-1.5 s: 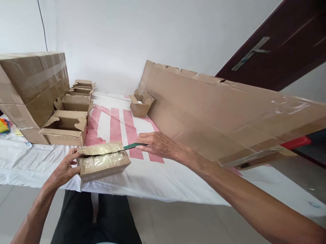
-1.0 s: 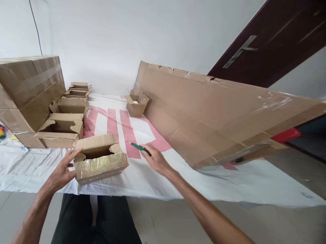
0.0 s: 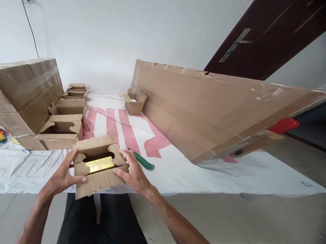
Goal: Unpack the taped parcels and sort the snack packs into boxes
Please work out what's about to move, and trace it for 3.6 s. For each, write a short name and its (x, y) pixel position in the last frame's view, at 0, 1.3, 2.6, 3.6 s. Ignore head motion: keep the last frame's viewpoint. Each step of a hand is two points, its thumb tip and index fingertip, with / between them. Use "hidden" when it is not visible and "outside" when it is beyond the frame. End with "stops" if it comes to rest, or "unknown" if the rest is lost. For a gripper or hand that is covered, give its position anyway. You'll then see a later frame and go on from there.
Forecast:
left hand: (86, 174)/(79, 147) (77, 155)/(76, 147) (80, 159)/(86, 152) (71, 161)/(72, 165)
right hand: (115, 168)/(117, 151) (109, 158)/(112, 147) (119, 155)/(116, 153) (116, 158)/(114, 162)

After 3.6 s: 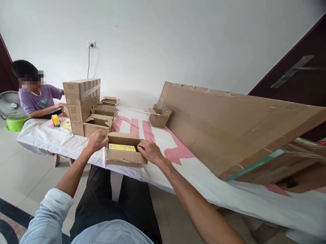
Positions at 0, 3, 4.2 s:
taped cardboard parcel: (124, 150) (130, 149) (129, 148)
left hand: (107, 139)/(106, 142) (118, 134)/(121, 137) (110, 140)/(114, 136)
right hand: (139, 147)/(137, 151) (157, 138)/(156, 142) (137, 147)/(134, 143)

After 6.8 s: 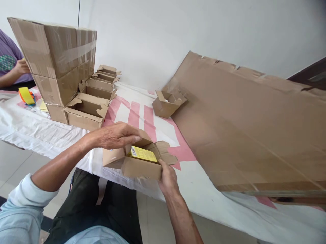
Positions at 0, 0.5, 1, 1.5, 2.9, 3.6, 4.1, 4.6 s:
taped cardboard parcel: (139, 157) (123, 153) stops
yellow snack pack: (143, 155) (126, 153) (124, 150) (125, 135) (121, 113) (123, 109) (129, 107) (161, 108)
left hand: (142, 140)/(134, 150) (107, 149)/(107, 149) (107, 150)/(114, 145) (122, 132)/(115, 128) (118, 125)/(114, 120) (119, 121)/(116, 116) (124, 118)/(120, 112) (80, 122)/(76, 121)
right hand: (158, 158)/(154, 160) (143, 157)/(142, 150) (134, 144)/(129, 136) (148, 128)/(138, 126) (127, 108)/(121, 110) (133, 105)/(125, 104) (136, 112)/(131, 102) (164, 116)/(161, 113)

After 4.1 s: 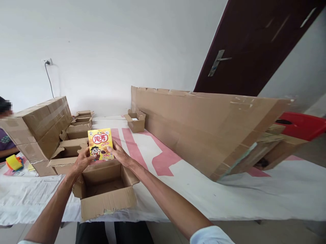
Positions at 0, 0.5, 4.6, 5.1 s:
yellow snack pack: (101, 145) (124, 137) hidden hidden
left hand: (99, 155)/(99, 149) (69, 170)/(66, 170) unknown
right hand: (105, 147)/(103, 140) (127, 143)/(127, 140) unknown

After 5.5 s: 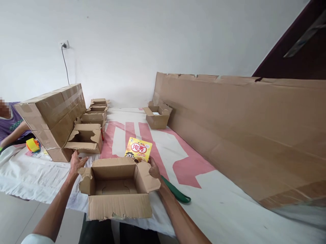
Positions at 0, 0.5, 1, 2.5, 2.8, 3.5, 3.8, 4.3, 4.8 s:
taped cardboard parcel: (117, 186) (117, 186) (117, 186) hidden (119, 186) (130, 185) (129, 186) (133, 185) (135, 185)
yellow snack pack: hidden (129, 136) (83, 152) (86, 154) stops
left hand: (88, 157)/(82, 153) (87, 154)/(87, 152) (79, 158)/(73, 150) (80, 158)/(74, 153) (89, 183)/(88, 174) (119, 199)/(110, 173) (117, 199)/(111, 179) (122, 198)/(120, 181) (121, 198)/(122, 185)

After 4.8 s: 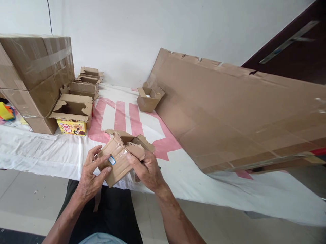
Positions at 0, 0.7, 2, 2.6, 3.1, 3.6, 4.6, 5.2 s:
left hand: (110, 167)/(112, 156) (105, 167)/(103, 163) (99, 172)/(100, 164) (100, 172)/(100, 166) (102, 172)/(103, 162) (103, 166)/(105, 162) (100, 166)/(99, 164) (99, 166)/(100, 165)
right hand: (127, 153)/(127, 163) (116, 160)/(120, 172) (111, 163)/(115, 178) (111, 163)/(114, 176) (114, 162)/(113, 172) (113, 161)/(110, 168) (109, 161)/(108, 170) (109, 162)/(108, 171)

